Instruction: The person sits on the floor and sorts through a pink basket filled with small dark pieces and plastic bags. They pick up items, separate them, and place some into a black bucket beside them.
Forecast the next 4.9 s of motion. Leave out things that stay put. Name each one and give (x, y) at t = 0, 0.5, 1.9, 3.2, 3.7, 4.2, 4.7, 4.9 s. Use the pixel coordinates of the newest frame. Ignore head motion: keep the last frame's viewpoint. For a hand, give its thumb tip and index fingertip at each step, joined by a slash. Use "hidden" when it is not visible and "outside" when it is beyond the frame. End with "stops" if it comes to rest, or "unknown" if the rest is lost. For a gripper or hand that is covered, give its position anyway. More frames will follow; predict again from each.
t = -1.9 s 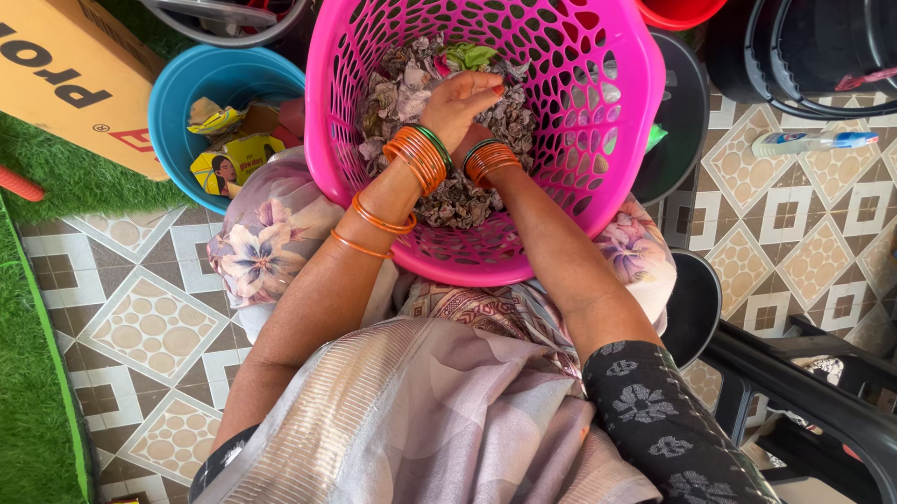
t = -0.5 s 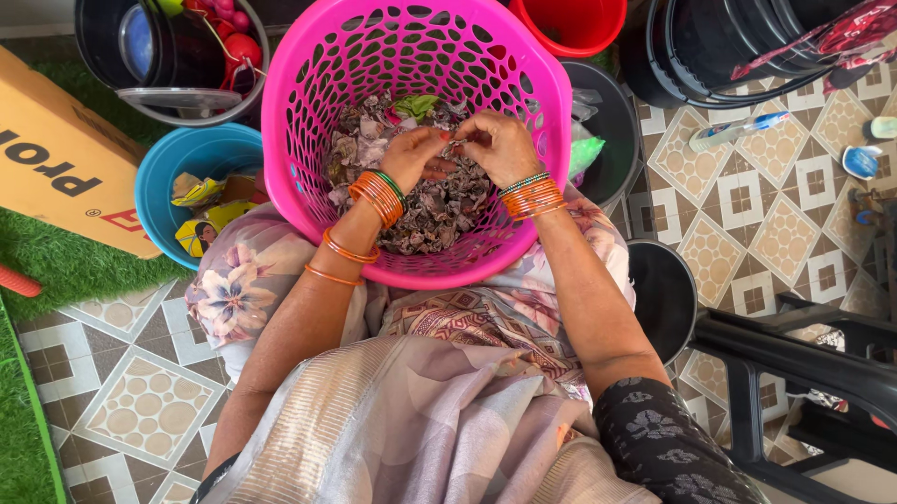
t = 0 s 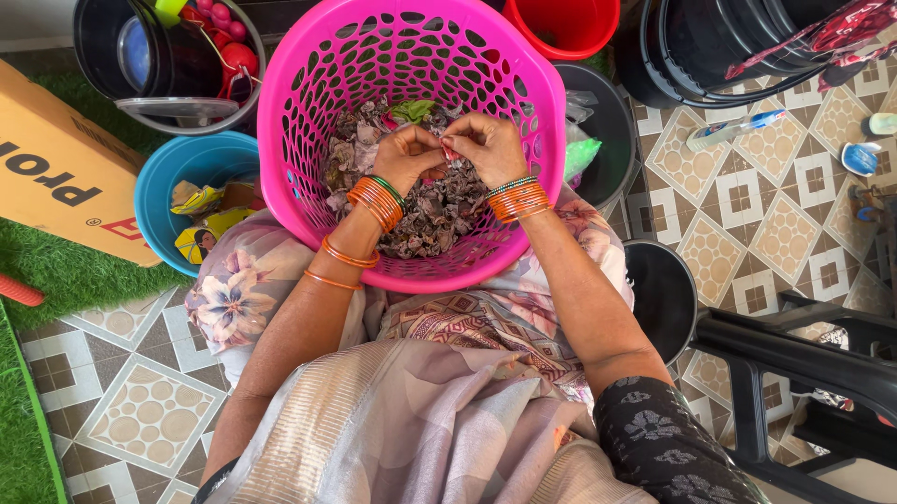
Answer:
small red scrap: (448, 151) (438, 136) (665, 316) hidden hidden hidden hidden hidden
shiny clear plastic packet: hidden hidden hidden hidden hidden hidden (402, 153) (435, 160)
left hand: (443, 150)/(437, 146) (427, 136)/(422, 122) (621, 297)/(619, 268) (414, 105)/(420, 102) (402, 102)/(409, 95) (401, 98)/(404, 91) (411, 107)/(405, 91) (434, 155)/(433, 115)
right hand: (449, 138)/(447, 132) (446, 143)/(440, 122) (683, 309)/(683, 303) (412, 152)/(407, 145) (420, 152)/(424, 151) (383, 144)/(385, 148) (411, 149)/(410, 134) (466, 155)/(467, 140)

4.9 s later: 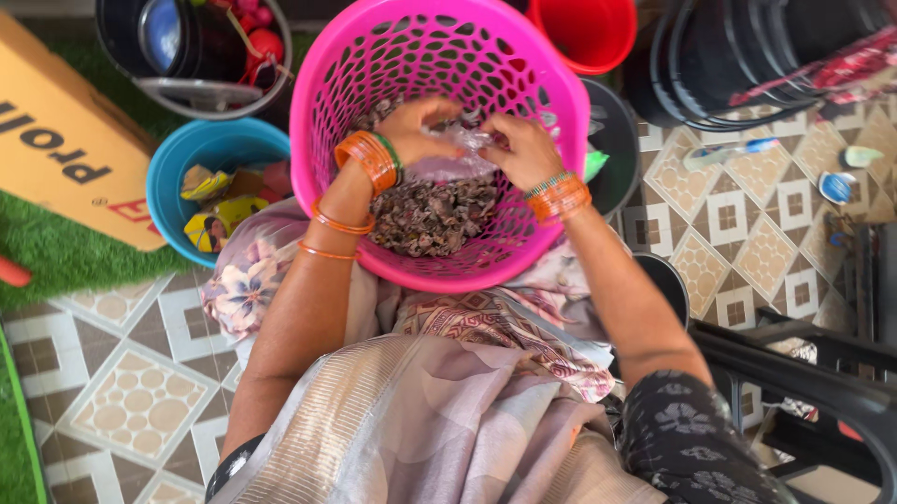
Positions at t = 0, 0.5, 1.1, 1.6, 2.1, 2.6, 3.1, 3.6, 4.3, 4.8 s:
shiny clear plastic packet: (455, 157) (481, 153) (474, 143) (473, 129) (474, 119) (481, 123) (493, 102) (605, 78) (606, 137) (606, 137)
left hand: (456, 152)/(457, 112) (469, 159)/(463, 142) (457, 141)/(452, 140) (436, 91)/(458, 111) (431, 82)/(422, 95) (448, 93)/(442, 97) (454, 97)/(462, 103) (573, 143)/(581, 138) (557, 136)/(565, 139) (445, 111)/(445, 103)
right hand: (485, 154)/(487, 139) (517, 133)/(531, 106) (510, 143)/(508, 108) (506, 135)/(510, 119) (503, 143)/(503, 120) (505, 134)/(498, 121) (529, 124)/(520, 109) (629, 118)/(650, 78) (629, 116)/(632, 113) (497, 117)/(497, 98)

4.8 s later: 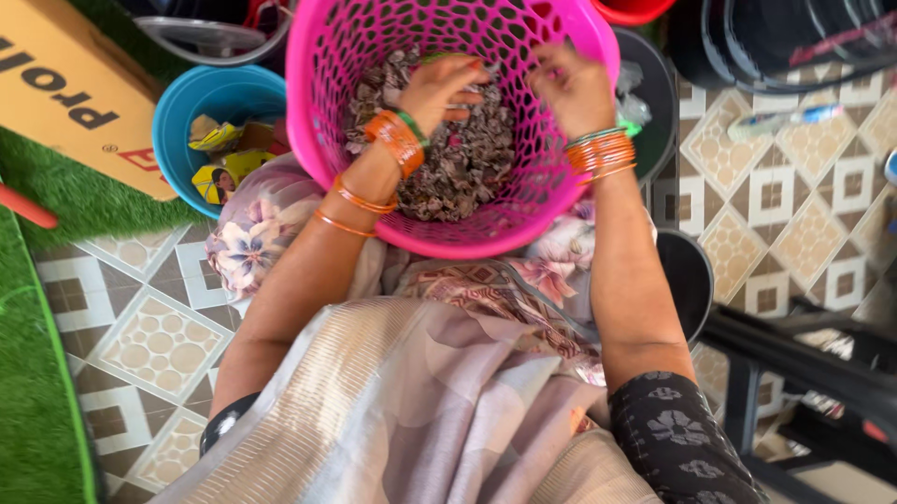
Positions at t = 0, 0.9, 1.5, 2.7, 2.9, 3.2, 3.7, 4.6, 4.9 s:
white translucent plastic bag: hidden hidden (510, 82) (486, 120) (502, 95) (503, 115) (502, 152) (520, 127) (518, 120)
left hand: (475, 65)/(477, 58) (468, 43)/(476, 40) (481, 53)/(449, 3) (484, 73)/(483, 72) (465, 75)/(471, 55) (478, 112)/(501, 97) (485, 113)/(481, 108) (471, 79)/(474, 76) (469, 69)/(463, 58)
right hand: (531, 76)/(534, 55) (458, 104)/(445, 112) (545, 92)/(548, 90) (511, 116)/(509, 69) (530, 115)/(518, 68) (532, 112)/(521, 100) (527, 123)/(517, 109) (532, 102)/(532, 78) (536, 97)/(532, 69)

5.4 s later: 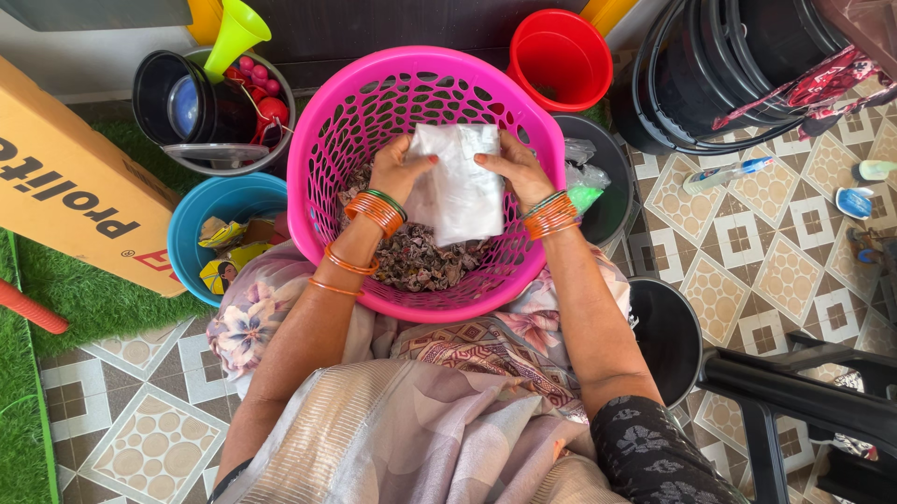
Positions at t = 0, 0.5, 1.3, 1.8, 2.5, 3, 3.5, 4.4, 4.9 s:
white translucent plastic bag: (458, 181) (508, 148) (575, 175) stops
green plastic bag: (422, 160) (422, 160) (422, 160) hidden hidden hidden (429, 160) (443, 166) (472, 138)
left hand: (434, 159)/(428, 152) (451, 175)/(460, 181) (505, 178)/(511, 171) (399, 152)/(406, 144) (394, 127)/(403, 121) (377, 124)/(385, 119) (379, 131)/(383, 123) (431, 165)/(424, 159) (427, 162)/(434, 163)
right hand: (477, 159)/(475, 135) (545, 154)/(547, 122) (626, 149)/(648, 140) (520, 124)/(526, 99) (423, 164)/(428, 150) (405, 144)/(405, 125) (432, 173)/(430, 152) (451, 181)/(456, 152) (494, 140)/(496, 137)

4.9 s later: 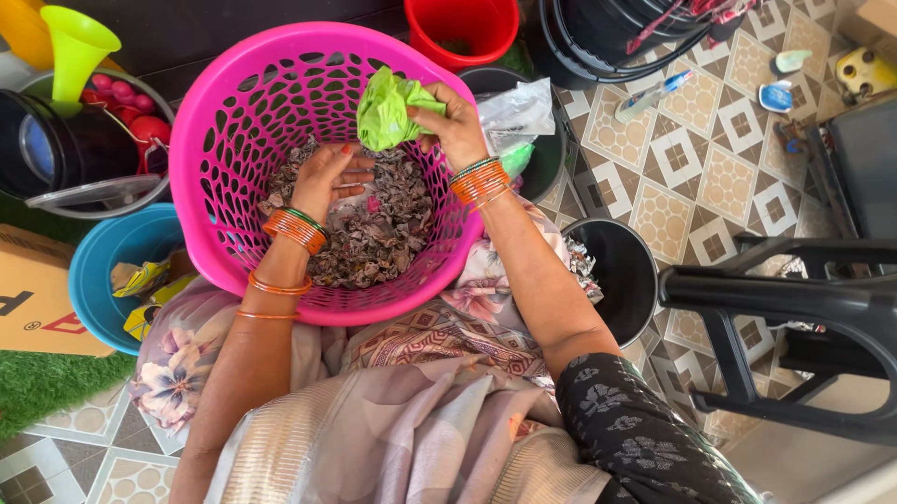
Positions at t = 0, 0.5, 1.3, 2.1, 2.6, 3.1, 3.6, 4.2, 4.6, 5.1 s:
green plastic bag: (392, 109) (489, 96) (519, 165) stops
crumpled clear plastic bag: (353, 204) (353, 204) (353, 204) (353, 204) (350, 190) (348, 174) (345, 159) (368, 151) (366, 141) (377, 147)
left hand: (345, 147)/(356, 146) (422, 176)/(445, 167) (406, 156)/(424, 144) (303, 121)/(323, 116) (239, 112)/(267, 99) (243, 110)/(271, 101) (315, 175)/(308, 128) (351, 160)/(341, 146) (352, 150)/(341, 139) (374, 164)/(343, 140)
right hand: (409, 108)/(411, 103) (516, 108)/(519, 94) (526, 113)/(540, 88) (373, 149)/(365, 135) (329, 179)/(333, 177) (330, 179)/(330, 166) (373, 174)/(364, 150) (397, 157)/(395, 130) (383, 157)/(387, 128) (391, 148)/(393, 128)

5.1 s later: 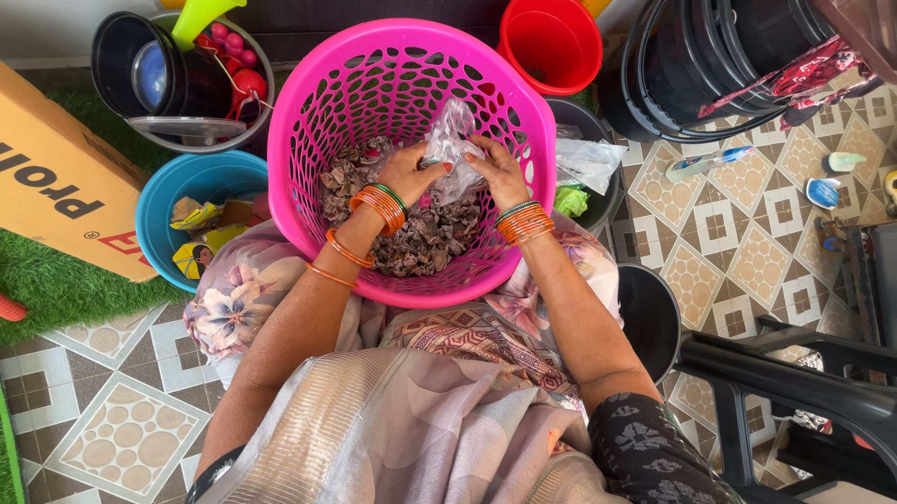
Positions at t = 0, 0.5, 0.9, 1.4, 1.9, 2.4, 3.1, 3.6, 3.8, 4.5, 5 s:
crumpled clear plastic bag: (451, 151) (460, 167) (463, 153) (461, 150) (460, 147) (609, 115) hidden hidden hidden hidden hidden
left hand: (451, 165)/(424, 137) (435, 160)/(442, 149) (447, 171)/(452, 137) (446, 161)/(456, 129) (445, 160)/(443, 138) (448, 168)/(449, 157) (576, 175)/(584, 165) (423, 133)/(437, 126) (397, 128)/(405, 121) (425, 143)/(429, 140) (422, 146)/(425, 143)
right hand: (468, 155)/(471, 137) (497, 131)/(463, 140) (469, 162)/(474, 127) (461, 159)/(461, 146) (466, 159)/(461, 143) (605, 134)/(628, 118) (604, 166)/(646, 145) (561, 148)/(576, 125) (490, 162)/(490, 146) (424, 194)/(427, 196) (414, 189)/(414, 184)

